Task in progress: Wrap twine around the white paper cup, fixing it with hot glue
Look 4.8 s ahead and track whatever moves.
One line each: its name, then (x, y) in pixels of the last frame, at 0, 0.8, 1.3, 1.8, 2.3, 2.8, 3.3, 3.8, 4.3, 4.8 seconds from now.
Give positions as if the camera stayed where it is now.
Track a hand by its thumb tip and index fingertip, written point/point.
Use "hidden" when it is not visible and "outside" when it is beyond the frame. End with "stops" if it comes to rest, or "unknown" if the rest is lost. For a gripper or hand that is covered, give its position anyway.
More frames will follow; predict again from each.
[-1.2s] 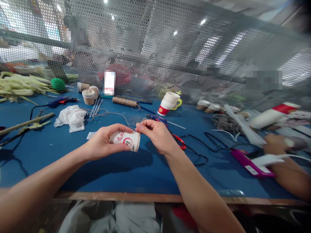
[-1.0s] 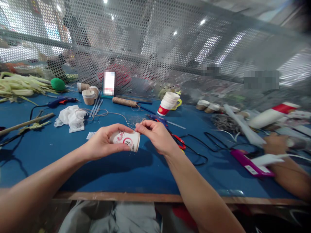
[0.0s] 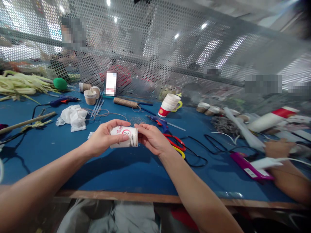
white paper cup with red print: (124, 137) (125, 134) (127, 134) (129, 136) (127, 139) (126, 144) (127, 143) (124, 135) (122, 131) (120, 130)
blue hot glue gun: (161, 123) (161, 123) (161, 123) (161, 123) (161, 123) (161, 123) (161, 123) (161, 123) (167, 108) (161, 125)
strand of jute twine: (135, 129) (137, 128) (140, 128) (139, 129) (134, 132) (128, 122) (130, 127) (131, 130) (129, 127) (127, 126)
left hand: (131, 136)/(128, 126) (131, 137)/(129, 124) (129, 143)/(131, 127) (128, 145)/(133, 125) (128, 134)/(132, 123) (125, 144)/(137, 135) (127, 139)/(132, 136) (124, 126)/(126, 127) (122, 123)/(124, 124) (122, 122)/(122, 123)
right hand: (135, 123)/(138, 130) (136, 121)/(135, 127) (141, 120)/(134, 127) (137, 125)/(134, 130) (131, 134)/(128, 131) (124, 144)/(123, 136) (131, 120)/(121, 134) (165, 118)/(166, 121) (164, 115)/(165, 116) (154, 134)/(158, 140)

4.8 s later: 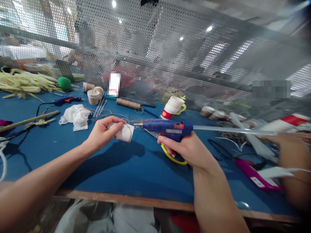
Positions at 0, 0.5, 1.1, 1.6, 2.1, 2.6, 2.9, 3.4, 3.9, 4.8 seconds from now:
blue hot glue gun: (168, 129) (165, 135) (164, 134) (164, 134) (164, 136) (165, 136) (166, 136) (168, 135) (169, 136) (169, 133)
right hand: (157, 137)/(162, 143) (155, 143)/(163, 150) (155, 142)/(164, 150) (155, 142)/(163, 150) (155, 144)/(164, 151) (156, 144)/(166, 151) (156, 144)/(165, 151) (157, 143)/(168, 151) (158, 144)/(171, 153) (157, 141)/(168, 151)

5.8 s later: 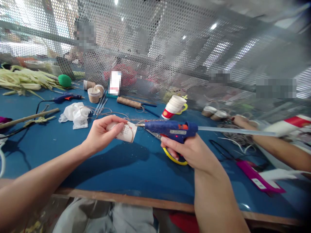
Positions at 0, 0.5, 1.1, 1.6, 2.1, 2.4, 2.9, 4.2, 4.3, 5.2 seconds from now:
white paper cup with red print: (125, 132) (125, 132) (125, 131) (125, 131) (125, 131) (125, 131) (125, 131) (128, 137) (129, 138) (128, 140)
blue hot glue gun: (173, 130) (173, 129) (172, 133) (172, 130) (172, 128) (172, 129) (170, 123) (160, 122) stops
strand of jute twine: (131, 129) (131, 129) (131, 128) (131, 129) (131, 129) (131, 128) (131, 128) (134, 131) (134, 130) (142, 131)
left hand: (124, 124)/(126, 124) (123, 125)/(126, 125) (124, 123)/(125, 124) (124, 124)/(126, 124) (123, 125)/(126, 124) (123, 125)/(126, 124) (123, 124)/(126, 124) (128, 138)/(132, 137) (129, 140)/(133, 139) (130, 132)/(131, 132)
right hand: (161, 138)/(164, 146) (161, 139)/(164, 145) (159, 143)/(164, 149) (160, 140)/(164, 146) (160, 137)/(163, 144) (160, 137)/(162, 144) (161, 131)/(161, 136) (132, 123)/(123, 129) (129, 126)/(128, 127) (144, 118)/(144, 123)

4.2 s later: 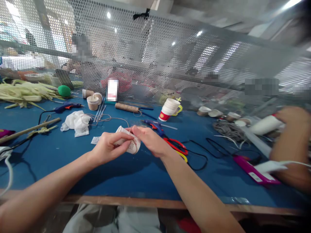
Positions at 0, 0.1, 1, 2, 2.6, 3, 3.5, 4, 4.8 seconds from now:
strand of jute twine: (134, 134) (133, 134) (141, 134) (140, 136) stops
left hand: (128, 142)/(132, 140) (129, 143)/(133, 142) (130, 135)/(130, 135) (131, 137)/(131, 136) (130, 137)/(130, 136) stops
right hand: (131, 127)/(122, 133) (129, 130)/(127, 131) (141, 122)/(142, 126) (139, 123)/(140, 128) (137, 124)/(139, 130) (136, 126)/(137, 131) (134, 128)/(135, 132) (138, 124)/(139, 129) (134, 128)/(136, 133)

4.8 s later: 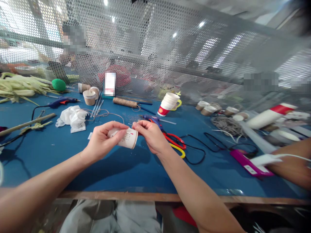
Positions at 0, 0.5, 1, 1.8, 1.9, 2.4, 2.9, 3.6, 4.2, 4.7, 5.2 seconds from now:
white paper cup with red print: (126, 137) (124, 136) (122, 135) (124, 136) (124, 135) (126, 129) (122, 132) (124, 138) (125, 137) (122, 134) (118, 132)
strand of jute twine: (137, 130) (135, 130) (133, 129) (136, 129) (137, 129) (139, 124) (131, 129) (133, 128) (130, 134) (127, 131) (126, 129)
left hand: (125, 132)/(127, 130) (124, 127)/(125, 127) (123, 121)/(122, 122) (124, 127)/(126, 126) (124, 129)/(126, 126) (126, 136)/(127, 118) (127, 129)/(127, 121) (131, 138)/(132, 130) (130, 134)/(130, 130) (126, 127)/(128, 126) (123, 125)/(123, 123)
right hand: (132, 123)/(134, 128) (130, 124)/(133, 129) (129, 123)/(133, 129) (130, 124)/(133, 128) (130, 123)/(132, 129) (139, 120)/(139, 128) (133, 131)/(136, 136) (138, 126)/(132, 121) (150, 114)/(147, 116) (155, 121)/(155, 121) (152, 127)/(151, 129)

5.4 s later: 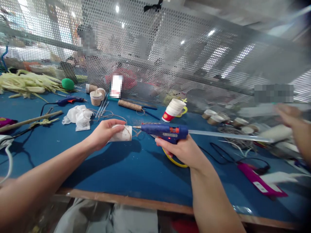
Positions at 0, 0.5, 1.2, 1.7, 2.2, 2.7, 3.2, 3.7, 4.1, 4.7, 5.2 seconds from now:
blue hot glue gun: (166, 131) (160, 136) (159, 135) (159, 134) (160, 135) (160, 137) (161, 137) (165, 136) stops
right hand: (155, 139)/(160, 145) (154, 144)/(157, 146) (153, 143)/(158, 148) (152, 142)/(158, 148) (153, 142)/(158, 148) (155, 145)/(159, 149) (154, 144)/(160, 149) (156, 143)/(164, 151) (156, 141)/(166, 149) (157, 140)/(162, 146) (156, 141)/(162, 148)

